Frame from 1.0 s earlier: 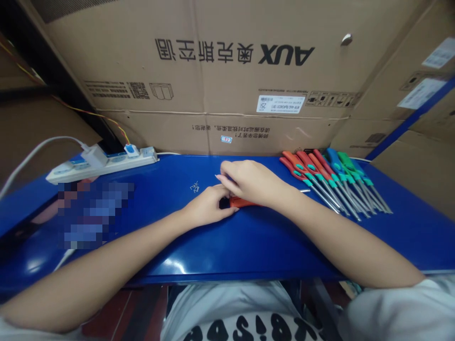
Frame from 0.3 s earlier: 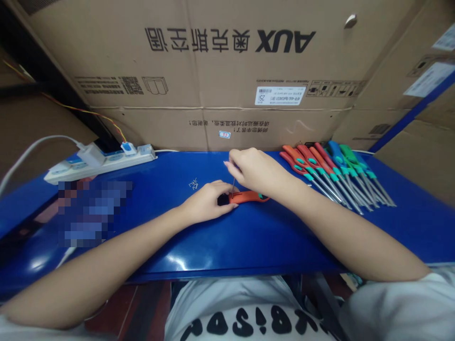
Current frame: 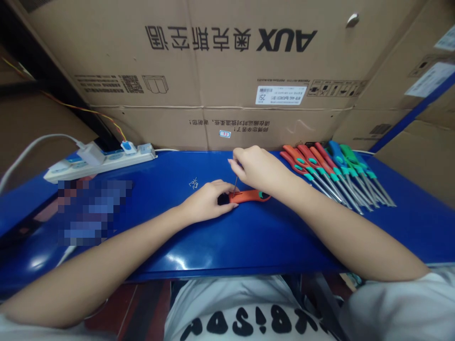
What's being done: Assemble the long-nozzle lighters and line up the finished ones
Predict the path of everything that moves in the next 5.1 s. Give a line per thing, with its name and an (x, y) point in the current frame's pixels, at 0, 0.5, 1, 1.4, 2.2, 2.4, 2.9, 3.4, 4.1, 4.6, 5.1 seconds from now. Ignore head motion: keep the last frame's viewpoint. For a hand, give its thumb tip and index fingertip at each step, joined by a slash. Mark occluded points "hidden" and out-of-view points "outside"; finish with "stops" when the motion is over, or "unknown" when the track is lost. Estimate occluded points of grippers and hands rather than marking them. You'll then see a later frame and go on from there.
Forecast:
small screwdriver: (237, 173) (236, 176) (235, 179) (234, 182) stops
right hand: (232, 160)/(237, 164) (221, 167)/(229, 170) (220, 175)/(226, 174) (224, 176)/(229, 178) (229, 175)/(228, 177) (230, 176)/(226, 177) (229, 177)/(224, 171) (232, 175)/(217, 165) (228, 177)/(217, 169) (230, 177)/(220, 171) (229, 176)/(222, 173)

